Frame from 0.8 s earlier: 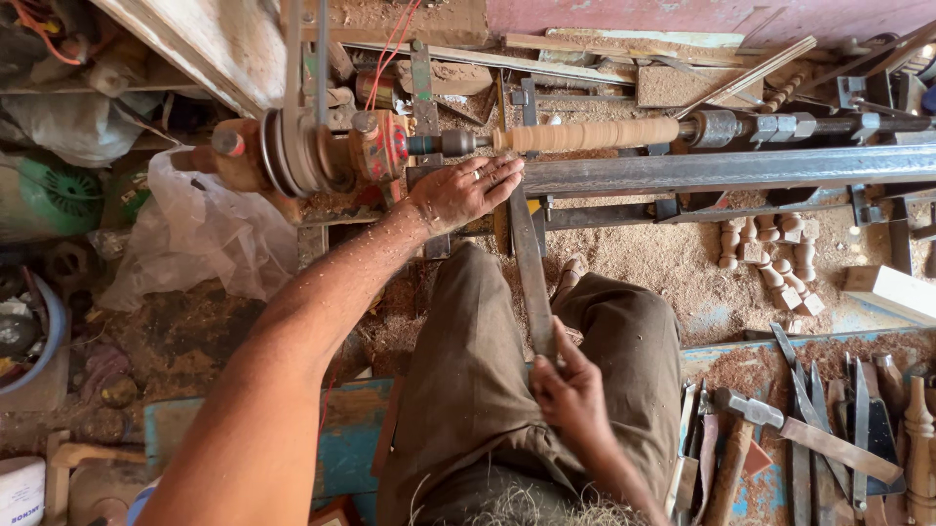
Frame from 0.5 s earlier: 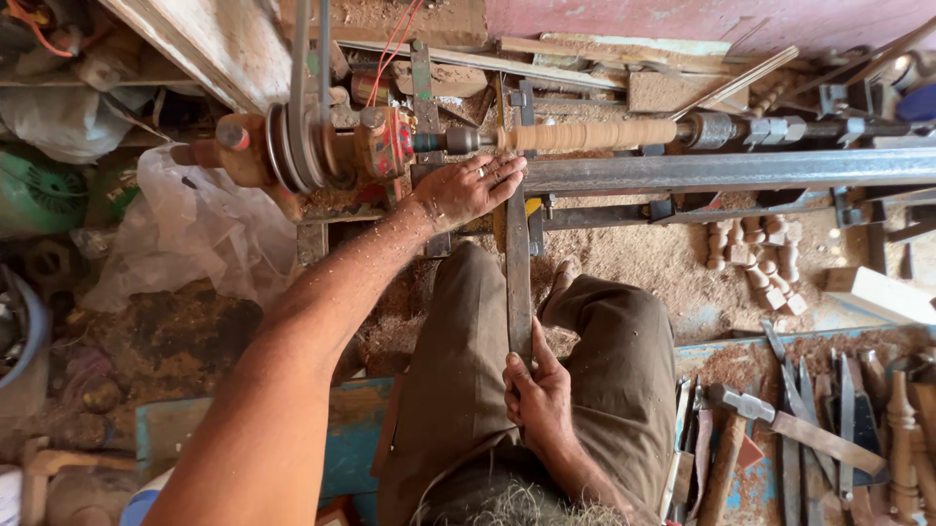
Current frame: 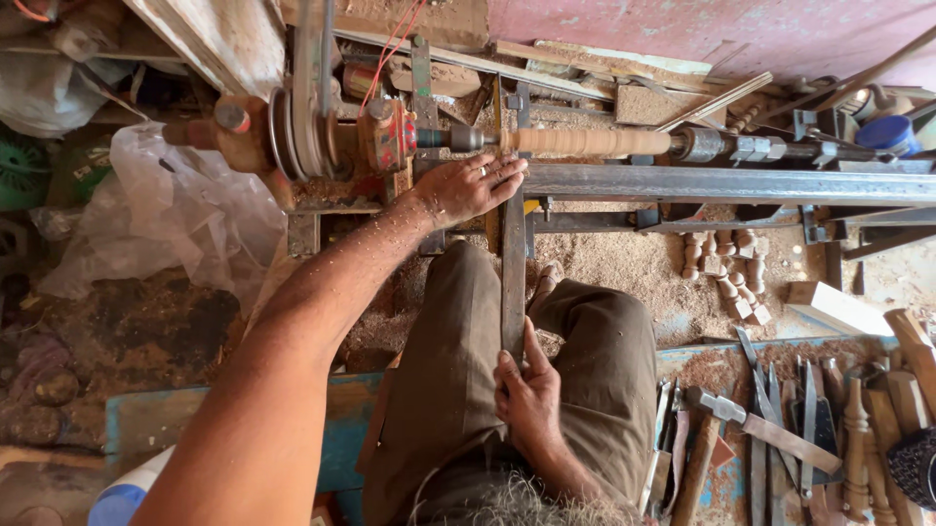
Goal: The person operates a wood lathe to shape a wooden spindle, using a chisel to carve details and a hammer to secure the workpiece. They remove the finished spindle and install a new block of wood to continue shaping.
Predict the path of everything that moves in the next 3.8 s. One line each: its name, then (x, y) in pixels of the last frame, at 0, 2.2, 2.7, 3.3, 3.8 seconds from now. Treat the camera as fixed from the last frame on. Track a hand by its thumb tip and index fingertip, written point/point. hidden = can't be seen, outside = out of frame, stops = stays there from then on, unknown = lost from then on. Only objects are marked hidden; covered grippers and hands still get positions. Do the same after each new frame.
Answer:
long flat metal chisel: (513, 278) (673, 431) stops
small chisel with red and black handle: hidden (715, 455) (521, 244) (526, 236) (527, 233)
left hand: (492, 185)/(515, 175) (500, 286)/(501, 265) (506, 222)/(526, 188) (514, 203)/(533, 185) (515, 208)/(535, 181)
right hand: (503, 359)/(528, 319) (681, 456)/(698, 431) (510, 262)/(531, 219) (522, 252)/(539, 214) (521, 250)/(538, 215)

